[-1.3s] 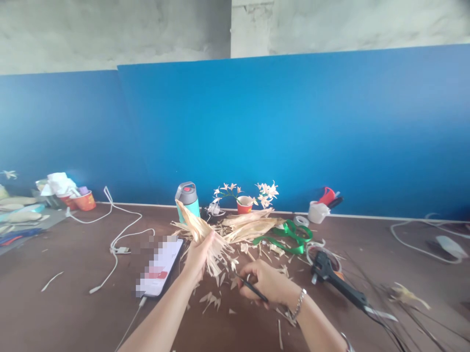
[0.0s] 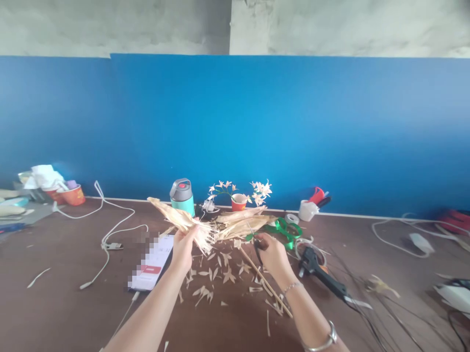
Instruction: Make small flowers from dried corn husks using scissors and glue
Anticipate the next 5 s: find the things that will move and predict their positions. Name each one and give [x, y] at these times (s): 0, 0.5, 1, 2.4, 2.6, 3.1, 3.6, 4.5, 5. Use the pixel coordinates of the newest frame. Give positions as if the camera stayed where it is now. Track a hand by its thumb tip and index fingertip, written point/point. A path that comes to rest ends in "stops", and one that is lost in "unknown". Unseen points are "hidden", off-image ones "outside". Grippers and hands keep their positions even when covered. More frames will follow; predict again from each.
large dried corn husk: [184, 222] [192, 223] [200, 215] stops
black-handled scissors: [258, 250] [264, 245] [262, 238] [258, 201] stops
thin wooden stick: [264, 280] [264, 280] [264, 280] [249, 232] [249, 230] [250, 230] [254, 231] [252, 234] [246, 231]
small corn husk petal piece: hidden hidden hidden [231, 235] [232, 233] [232, 230] [232, 225] [233, 227] [225, 217]
left hand: [199, 224]/[196, 219] [206, 225]/[202, 230] [206, 232]/[205, 236] [231, 231]/[231, 231] [233, 233]/[234, 233] [232, 232]/[232, 238] [227, 229]/[228, 236] [222, 232]/[229, 231] [222, 219]/[224, 225]
right hand: [255, 246]/[254, 240] [258, 245]/[263, 245] [262, 248]/[263, 240] [234, 229]/[229, 225] [232, 226]/[232, 235] [235, 226]/[237, 234] [240, 216]/[243, 232] [236, 225]/[242, 238] [236, 223]/[227, 232]

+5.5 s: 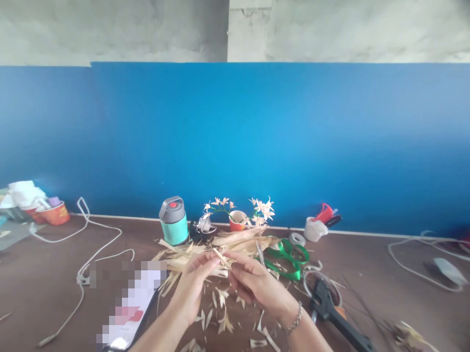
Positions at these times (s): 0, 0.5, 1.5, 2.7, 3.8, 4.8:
thin wooden stick: [245, 278] [243, 281] [257, 276] [251, 275] [251, 278] [257, 273]
left hand: [219, 259]/[222, 261] [221, 260]/[219, 268] [220, 264]/[216, 276] [219, 265]/[222, 271] [218, 258]/[219, 262] [221, 262]/[220, 273]
right hand: [231, 268]/[220, 253] [229, 266]/[218, 255] [243, 264]/[231, 245] [236, 255]/[244, 272] [237, 252]/[231, 262] [240, 264]/[232, 248]

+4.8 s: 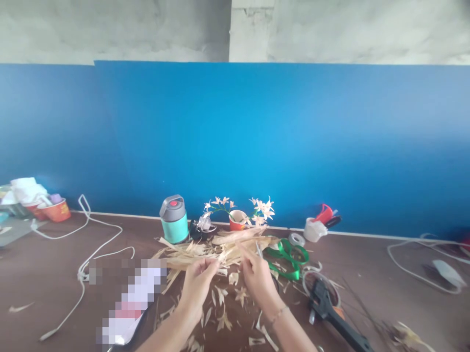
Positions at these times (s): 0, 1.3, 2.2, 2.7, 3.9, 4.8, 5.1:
thin wooden stick: [256, 272] [250, 294] [252, 276] [268, 290] [277, 277] [253, 278] [253, 278]
small corn husk petal piece: [224, 256] [217, 259] [224, 262] [205, 286] hidden hidden hidden
left hand: [220, 260]/[219, 271] [218, 265]/[217, 271] [220, 265]/[221, 271] [197, 298]/[208, 302] [209, 295]/[215, 295] [228, 274]/[230, 272] [227, 270]/[227, 272]
right hand: [239, 263]/[231, 247] [233, 285]/[216, 258] [234, 263]/[234, 269] [241, 280]/[240, 290] [252, 260]/[263, 272] [234, 261]/[238, 267] [232, 263]/[240, 270]

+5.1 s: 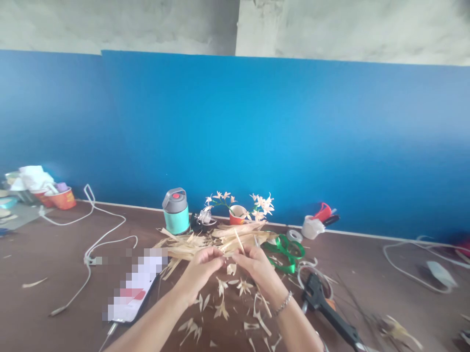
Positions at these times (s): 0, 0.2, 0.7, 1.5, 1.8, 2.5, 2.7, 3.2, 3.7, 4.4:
thin wooden stick: [250, 269] [250, 270] [248, 270] [248, 272] [243, 273] [248, 284] [265, 269] [246, 273] [248, 281] [254, 271]
small corn husk petal piece: [227, 256] [227, 255] [225, 249] [227, 251] [225, 257] [217, 252] [224, 252] [220, 256] [216, 252] [224, 250]
left hand: [227, 260]/[226, 262] [224, 257]/[225, 261] [223, 252]/[223, 259] [228, 257]/[228, 261] [226, 261]/[226, 264] [219, 256]/[216, 265] [220, 257]/[219, 270] [220, 260]/[221, 266] [218, 257]/[217, 264] [220, 257]/[218, 269]
right hand: [231, 254]/[239, 261] [230, 254]/[236, 261] [228, 253]/[228, 259] [233, 250]/[230, 259] [228, 262]/[219, 262] [230, 271]/[219, 246] [246, 251]/[238, 232] [226, 260]/[214, 256] [231, 272]/[215, 247] [239, 256]/[232, 241]

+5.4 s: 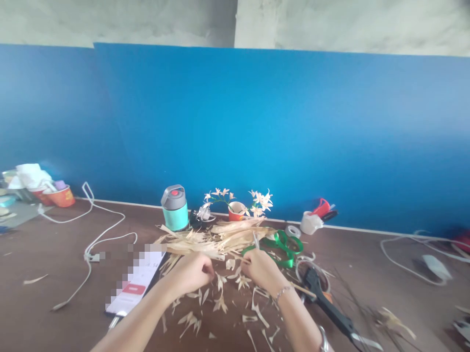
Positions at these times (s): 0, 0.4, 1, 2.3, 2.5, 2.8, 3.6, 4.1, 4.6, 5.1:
thin wooden stick: [273, 275] [275, 274] [246, 270] [244, 269] [242, 269] [240, 268] [248, 263] [243, 270] [247, 261] [265, 268]
small corn husk petal piece: hidden hidden [224, 255] [221, 241] [221, 243] [220, 247] [219, 243] [217, 247] [222, 246] [218, 257]
left hand: [208, 276]/[214, 282] [202, 295]/[209, 298] [226, 259]/[223, 257] [217, 243]/[219, 248] [218, 245]/[220, 250] [218, 247]/[218, 252] [214, 246]/[213, 255] [217, 249]/[215, 259] [218, 250]/[216, 259] [214, 262]/[213, 271]
right hand: [249, 266]/[248, 274] [249, 257]/[248, 266] [228, 261]/[229, 268] [233, 241]/[223, 244] [226, 250]/[217, 244] [222, 253]/[211, 247] [237, 247]/[230, 232] [223, 256]/[210, 248] [233, 241]/[230, 244] [246, 259]/[248, 267]

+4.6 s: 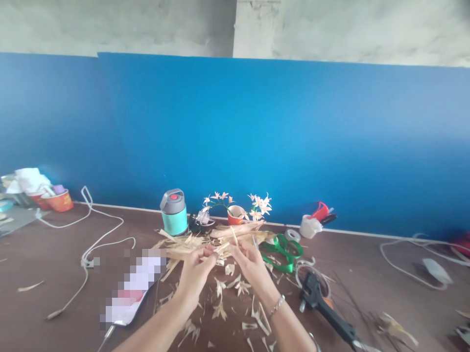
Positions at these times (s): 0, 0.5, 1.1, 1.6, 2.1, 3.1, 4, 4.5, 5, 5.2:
thin wooden stick: [246, 266] [264, 273] [269, 276] [247, 277] [244, 276] [246, 274] [249, 271] [241, 272] [254, 269] [241, 275]
small corn husk petal piece: [222, 250] [217, 262] hidden hidden hidden hidden hidden hidden hidden hidden
small corn husk petal piece: hidden hidden hidden [217, 271] [222, 259] [221, 252] [223, 251] [220, 254] [221, 249] [220, 253]
left hand: [217, 254]/[215, 263] [213, 267]/[212, 276] [192, 296]/[200, 306] [212, 277]/[213, 272] [215, 273]/[218, 266] [215, 247]/[218, 252] [220, 258]/[220, 263] [219, 255]/[217, 264] stops
right hand: [232, 245]/[229, 248] [245, 263]/[248, 272] [244, 260]/[243, 272] [224, 274]/[225, 276] [227, 255]/[237, 264] [226, 254]/[232, 263] [229, 251]/[232, 264] [222, 261]/[216, 271] [238, 254]/[229, 245] [225, 259]/[215, 254]

